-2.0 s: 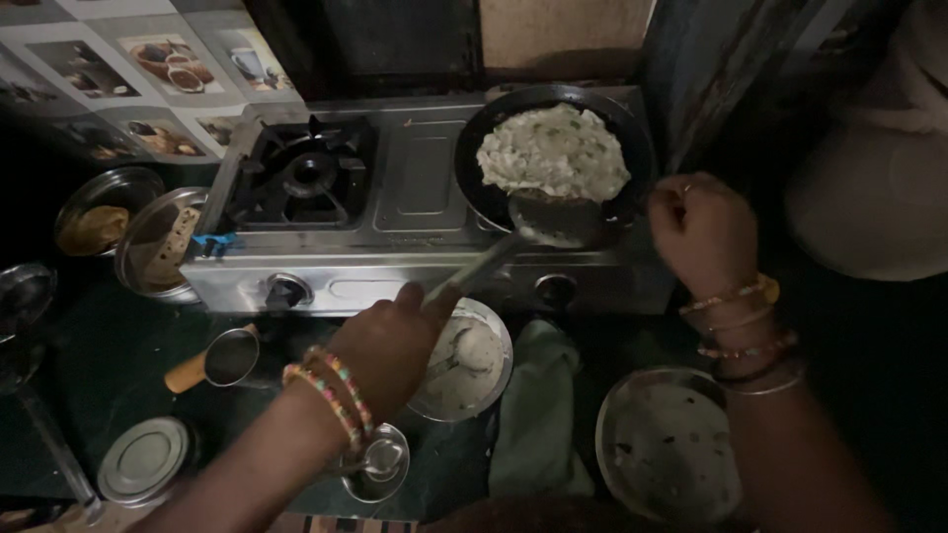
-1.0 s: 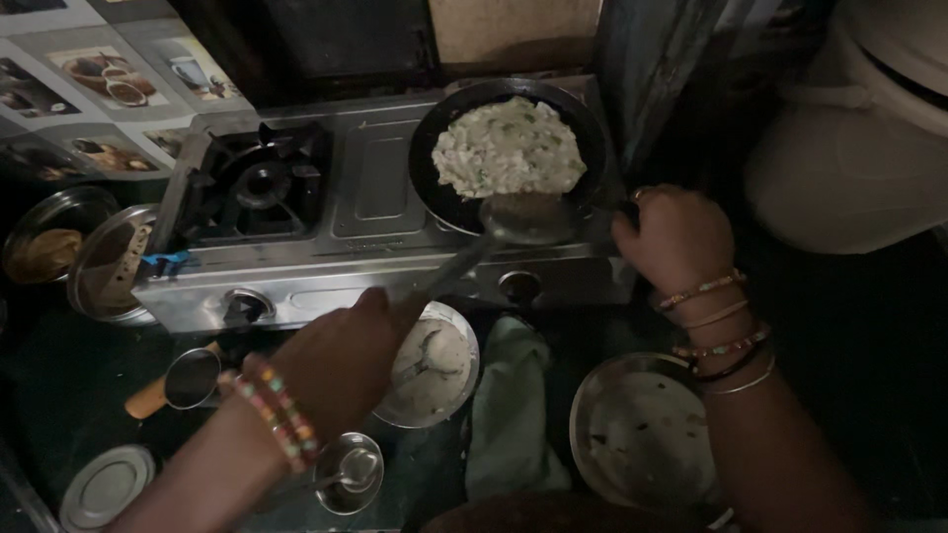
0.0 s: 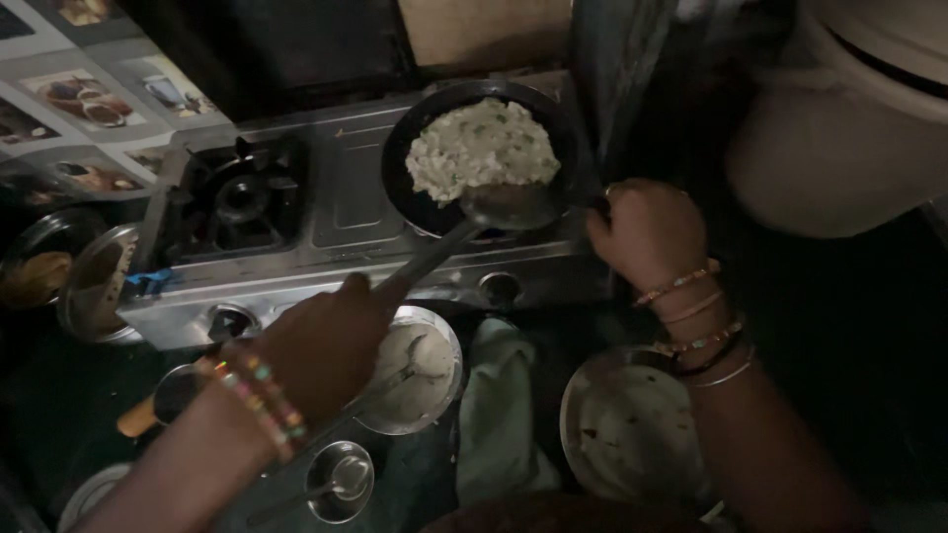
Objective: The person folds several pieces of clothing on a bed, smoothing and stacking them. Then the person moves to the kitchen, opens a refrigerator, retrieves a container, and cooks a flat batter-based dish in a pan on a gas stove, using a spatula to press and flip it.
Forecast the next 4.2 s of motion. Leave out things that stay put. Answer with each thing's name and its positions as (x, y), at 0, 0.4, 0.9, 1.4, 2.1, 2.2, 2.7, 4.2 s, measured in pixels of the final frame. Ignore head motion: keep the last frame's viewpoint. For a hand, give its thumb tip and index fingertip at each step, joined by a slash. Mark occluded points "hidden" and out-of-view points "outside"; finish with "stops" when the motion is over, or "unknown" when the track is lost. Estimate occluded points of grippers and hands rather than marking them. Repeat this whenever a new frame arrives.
metal slotted spatula: (452, 241) (478, 227) (485, 225) (480, 221) (372, 208) (335, 200) (277, 191) (313, 168)
black frying pan: (481, 157) (483, 153) (490, 149) (480, 152) (479, 158) (481, 156) (498, 149) (502, 161)
left hand: (363, 342)/(408, 264) (403, 324)/(433, 258) (418, 322)/(436, 278) (419, 317)/(442, 258) (302, 337)/(322, 269) (265, 314)/(286, 255) (177, 246)/(238, 206) (225, 222)/(277, 197)
right hand: (593, 216)/(614, 212) (592, 215)/(611, 212) (595, 216)/(613, 217) (590, 219)/(610, 220) (592, 230)/(618, 210) (597, 233)/(629, 213) (644, 223)/(654, 217) (648, 219)/(662, 191)

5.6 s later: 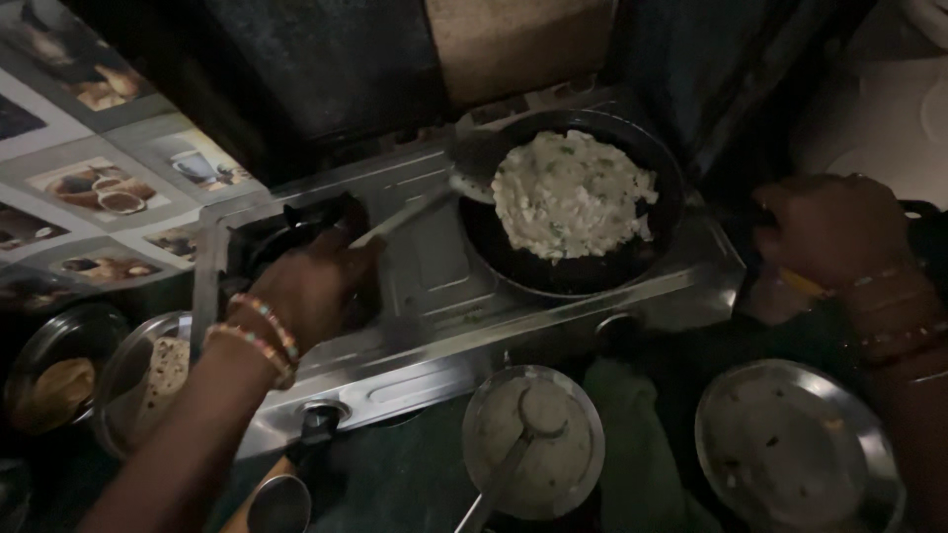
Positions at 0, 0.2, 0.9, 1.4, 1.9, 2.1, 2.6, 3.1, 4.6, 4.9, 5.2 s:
metal slotted spatula: (424, 204) (407, 213) (439, 191) (443, 187) (389, 228) (386, 250) (396, 309) (466, 334) (551, 306) (555, 309) (532, 353)
black frying pan: (572, 203) (564, 207) (570, 211) (565, 212) (566, 215) (564, 214) (561, 207) (561, 201) (561, 190) (558, 192) (555, 194)
left hand: (333, 289)/(382, 240) (319, 308)/(369, 246) (356, 272)/(397, 222) (347, 261)/(403, 210) (289, 312)/(317, 274) (267, 345)/(326, 289) (280, 409)/(329, 354) (380, 458)/(421, 383) (542, 450)/(535, 366) (562, 445)/(549, 370) (531, 508)/(524, 424)
right hand: (762, 234)/(770, 201) (762, 237)/(768, 201) (764, 230)/(770, 199) (763, 235)/(769, 197) (760, 237)/(764, 197) (760, 235)/(759, 198) (760, 229)/(758, 203) (755, 227)/(750, 207) (740, 227)/(739, 208) stops

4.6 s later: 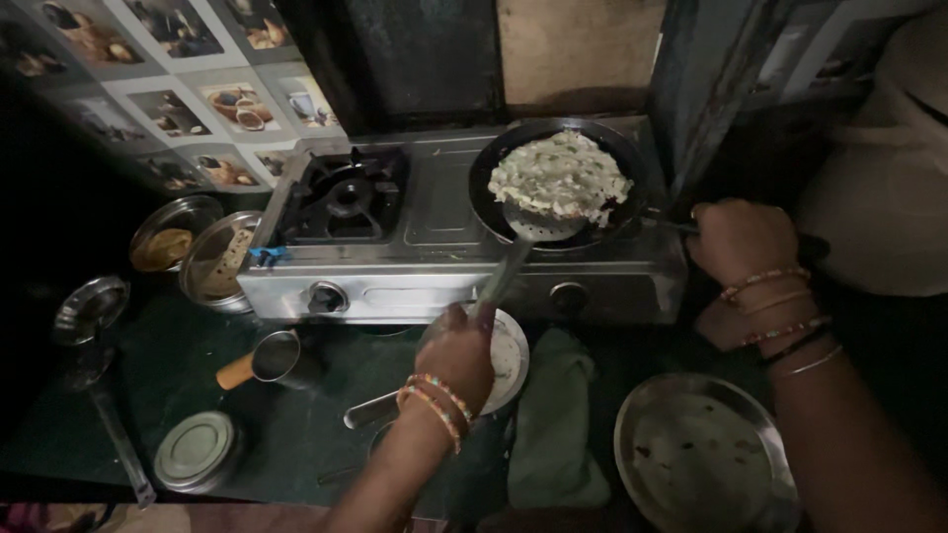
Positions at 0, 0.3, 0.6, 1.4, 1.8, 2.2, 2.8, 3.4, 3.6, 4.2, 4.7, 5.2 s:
metal slotted spatula: (514, 261) (517, 263) (485, 286) (491, 285) (425, 257) (370, 247) (372, 232) (405, 222) (402, 222) (384, 241) stops
left hand: (467, 357)/(484, 295) (484, 359)/(494, 303) (440, 383)/(459, 330) (456, 398)/(471, 338) (391, 378)/(400, 320) (341, 348)/(352, 293) (343, 315)/(353, 270) (373, 276)/(382, 261) (378, 274)/(384, 263) (547, 242)/(542, 201) (566, 250)/(569, 203) (580, 223)/(583, 188)
right hand: (693, 243)/(697, 227) (692, 243)/(696, 227) (696, 239)/(698, 230) (699, 241)/(704, 229) (624, 226)/(627, 177) (522, 222)/(517, 180) (544, 227)/(554, 177) (573, 242)/(587, 200) (562, 252)/(576, 208) (579, 242)/(584, 191) (584, 240)/(591, 194) (594, 222)/(606, 182)

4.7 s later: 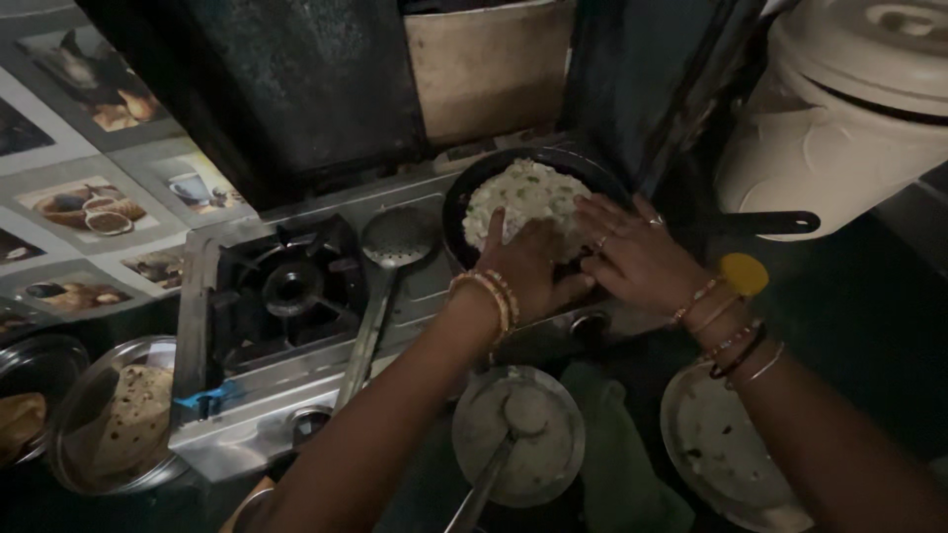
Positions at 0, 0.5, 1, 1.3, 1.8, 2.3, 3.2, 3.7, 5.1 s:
white vegetable pancake: (529, 207) (528, 209) (543, 227) (555, 230) (537, 214) stops
left hand: (591, 282)/(562, 229) (580, 248)/(560, 209) (570, 186)/(552, 152) (570, 188)/(563, 151) (543, 310)/(547, 301) (540, 375)/(548, 367) (548, 310)/(518, 262) (546, 232)/(511, 203) (612, 305)/(589, 238)
right hand: (588, 263)/(578, 215) (590, 243)/(586, 199) (585, 233)/(581, 194) (608, 248)/(604, 204) (597, 347)/(592, 318) (591, 353)/(588, 343) (596, 292)/(589, 226) (572, 239)/(558, 194) (599, 270)/(574, 226)

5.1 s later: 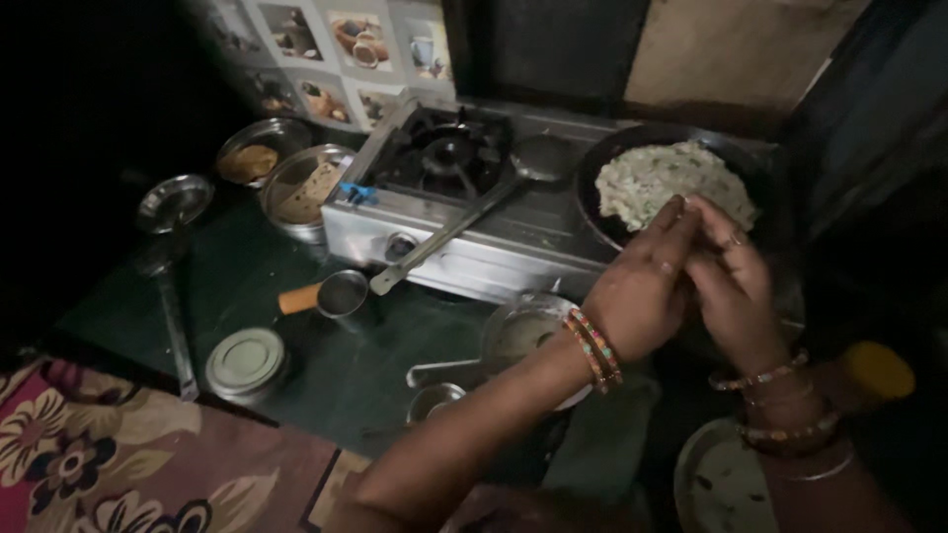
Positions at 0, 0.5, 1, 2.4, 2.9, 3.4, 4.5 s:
left hand: (678, 281)/(690, 206) (595, 323)/(602, 249) (523, 333)/(536, 264) (522, 350)/(547, 299) (523, 339)/(549, 284) (520, 340)/(549, 292) (712, 228)/(734, 220)
right hand: (690, 253)/(690, 202) (609, 280)/(600, 244) (558, 274)/(557, 248) (560, 293)/(559, 268) (574, 291)/(571, 269) (573, 294)/(570, 268) (874, 307)/(804, 285)

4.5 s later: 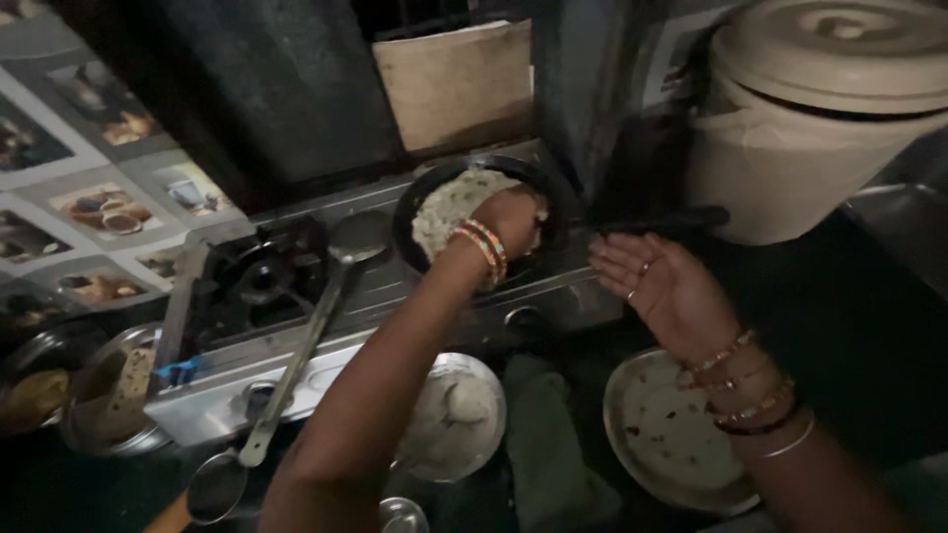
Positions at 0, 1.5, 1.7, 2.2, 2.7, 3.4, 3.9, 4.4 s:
left hand: (529, 226)/(540, 211) (505, 217)/(507, 210) (517, 200)/(513, 200) (526, 210)/(532, 206) (533, 208)/(533, 202) (510, 204)/(510, 205) (510, 208)/(512, 207) (506, 189)/(520, 178)
right hand: (656, 235)/(610, 239) (638, 228)/(594, 238) (635, 228)/(590, 237) (643, 228)/(597, 234) (642, 226)/(598, 232) (633, 227)/(592, 235) stops

